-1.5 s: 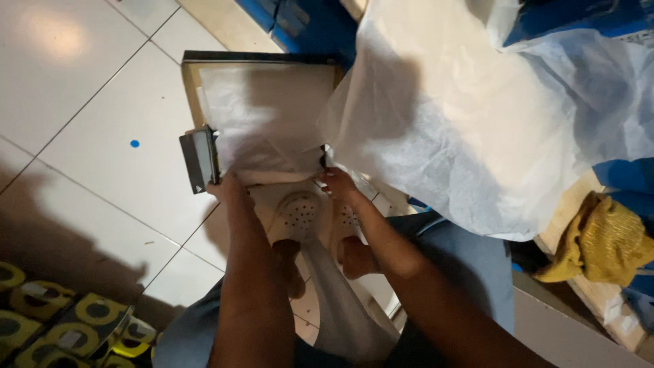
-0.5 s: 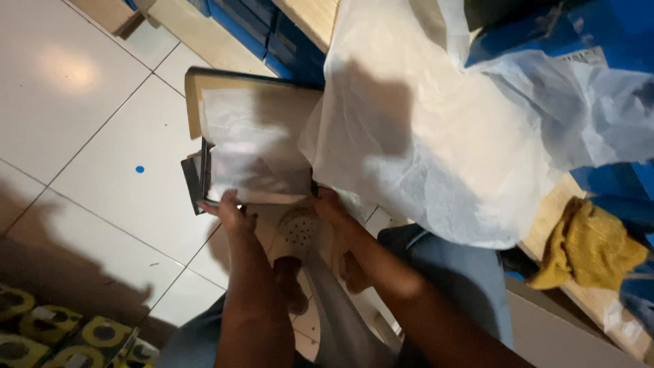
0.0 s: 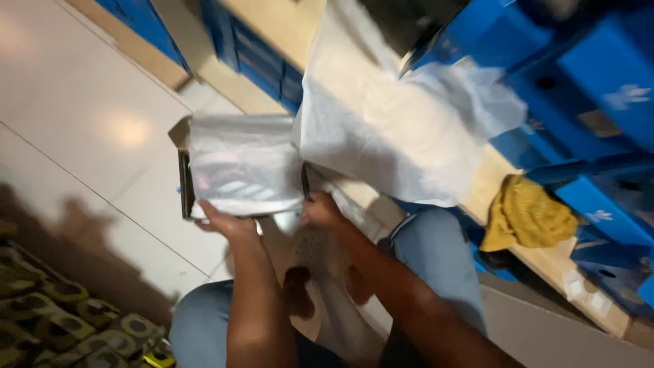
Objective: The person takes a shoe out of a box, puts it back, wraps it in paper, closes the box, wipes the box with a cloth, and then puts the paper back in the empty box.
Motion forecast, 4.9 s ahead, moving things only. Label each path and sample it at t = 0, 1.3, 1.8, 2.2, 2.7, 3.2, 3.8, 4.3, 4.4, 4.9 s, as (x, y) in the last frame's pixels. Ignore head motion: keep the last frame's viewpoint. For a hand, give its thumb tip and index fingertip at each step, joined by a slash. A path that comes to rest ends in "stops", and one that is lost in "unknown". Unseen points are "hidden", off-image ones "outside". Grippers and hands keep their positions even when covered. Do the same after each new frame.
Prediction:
black cardboard shoebox: (243, 167) hidden hidden (331, 289) (363, 346) outside outside stops
white tissue paper sheet: (245, 166) hidden hidden (334, 291) (364, 353) outside outside outside outside outside
right hand: (301, 205)/(298, 214) outside outside unknown

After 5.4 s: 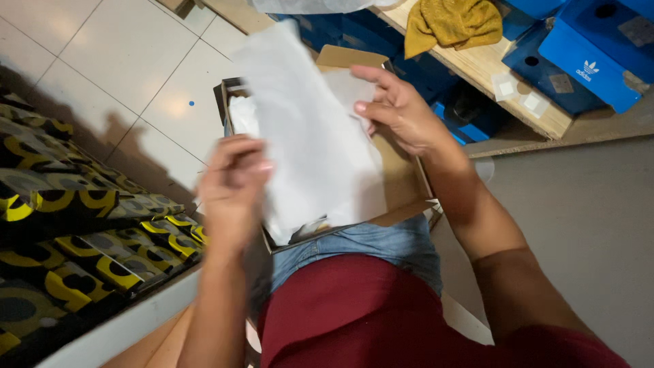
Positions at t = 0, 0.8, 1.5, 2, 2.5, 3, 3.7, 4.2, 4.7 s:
white tissue paper sheet: (307, 138) (192, 177) (294, 75) stops
navy and pink sneaker: hidden hidden (257, 163) (263, 170) (290, 111) (387, 87) (421, 104) (416, 103) (422, 62)
navy and pink sneaker: hidden hidden (303, 189) (303, 189) (303, 189) (289, 140) (267, 129) (201, 97) outside
left hand: (270, 170)/(261, 154) (90, 238)/(107, 189) (39, 227)/(8, 224) (265, 194)/(250, 155) (252, 200)/(259, 174) (310, 189)/(289, 185) (232, 155)/(229, 146) (135, 129)/(140, 112) (92, 38)/(88, 12)
right hand: (357, 115)/(353, 78) (257, 200)/(234, 168) (411, 112)/(409, 90) (267, 160)/(271, 111) (330, 120)/(343, 76) (451, 71)/(452, 39) (479, 86)/(476, 60) (475, 81)/(472, 56) (482, 15)/outside

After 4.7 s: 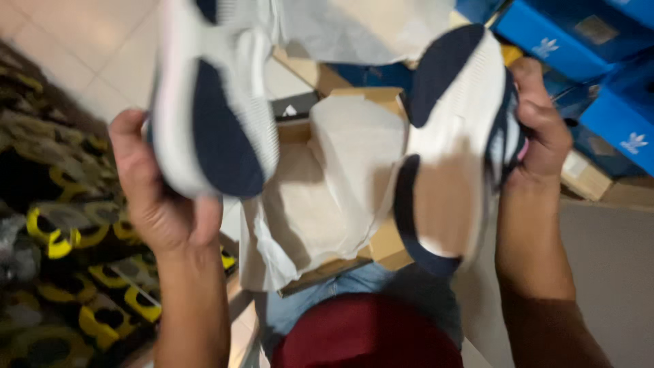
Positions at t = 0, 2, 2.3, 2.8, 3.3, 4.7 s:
black cardboard shoebox: (327, 189) (319, 201) (319, 207) (311, 231) (324, 247) (344, 197)
white tissue paper sheet: (327, 189) (327, 189) (291, 217) (318, 269) (392, 301) (342, 263)
navy and pink sneaker: (457, 148) (398, 45) (417, 64) stops
navy and pink sneaker: (215, 97) (326, 34) stops
left hand: (145, 155)/(142, 125) (276, 201)/(229, 151) (248, 218)/(220, 165) (243, 229)/(208, 199) (261, 250)/(197, 205) (414, 301)/(425, 251)
right hand: (523, 113)/(515, 92) (422, 17)/(445, 26) (350, 172)/(373, 110) (476, 191)/(501, 135) (641, 187)/outside (361, 309)/(362, 296)

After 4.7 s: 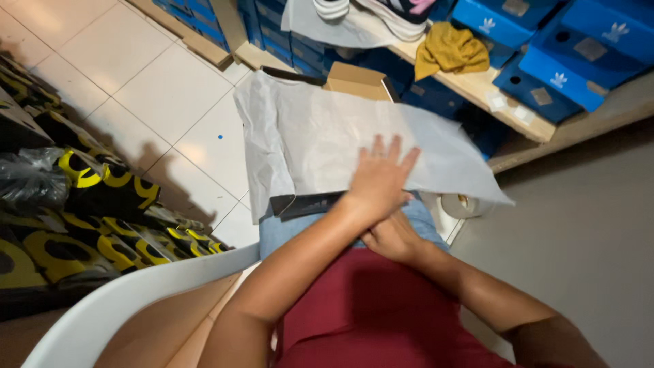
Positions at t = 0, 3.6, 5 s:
black cardboard shoebox: (342, 138) (330, 150) (347, 157)
white tissue paper sheet: (347, 143) (84, 167) (323, 144)
left hand: (407, 203)/(413, 155) (72, 118)/(40, 94) (368, 193)/(364, 160)
right hand: (360, 233)/(360, 226) (310, 235)/(301, 229) (459, 125)/(484, 108)

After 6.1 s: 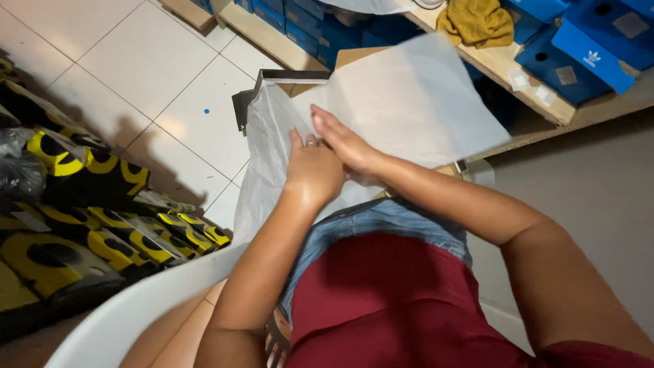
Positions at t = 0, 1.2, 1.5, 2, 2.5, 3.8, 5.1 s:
white tissue paper sheet: (363, 123) (357, 135) (368, 133) (366, 131) (370, 130) (359, 118) (360, 123)
left hand: (348, 180)/(332, 160) (284, 93)/(270, 80) (270, 104)/(268, 101) (256, 60)/(265, 29) (290, 89)/(293, 41) (385, 223)/(350, 209) (327, 141)/(320, 148)
right hand: (316, 123)/(311, 111) (310, 163)/(322, 138) (308, 162)/(320, 136) (303, 170)/(322, 136) (307, 179)/(320, 132) (283, 135)/(278, 136) (277, 183)/(266, 185)

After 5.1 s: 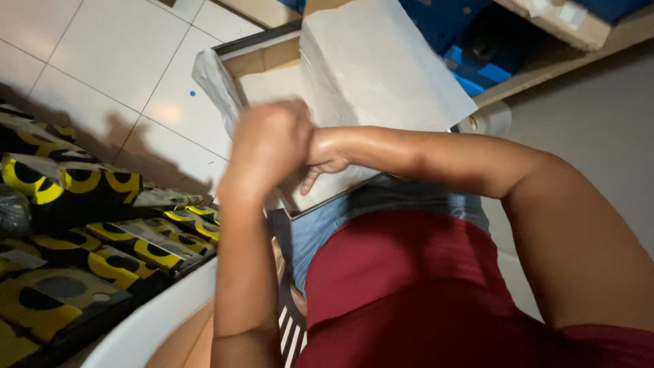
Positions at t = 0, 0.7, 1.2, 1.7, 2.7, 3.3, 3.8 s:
black cardboard shoebox: (327, 102) (338, 107) (347, 99) (340, 102) (337, 102) (332, 105) (328, 111)
white tissue paper sheet: (347, 87) (334, 117) (337, 100) (327, 95) (329, 92) (317, 109) (317, 107)
left hand: (308, 121)/(303, 129) (399, 203)/(375, 191) (379, 194)/(374, 187) (372, 179)/(373, 193) (396, 186)/(375, 161) (396, 205)/(368, 178) (370, 182)/(338, 169)
right hand: (266, 171)/(257, 172) (309, 109)/(317, 98) (324, 125)/(329, 127) (319, 153)/(316, 159) (266, 133)/(254, 123) (238, 52)/(234, 61) (196, 58)/(211, 59)

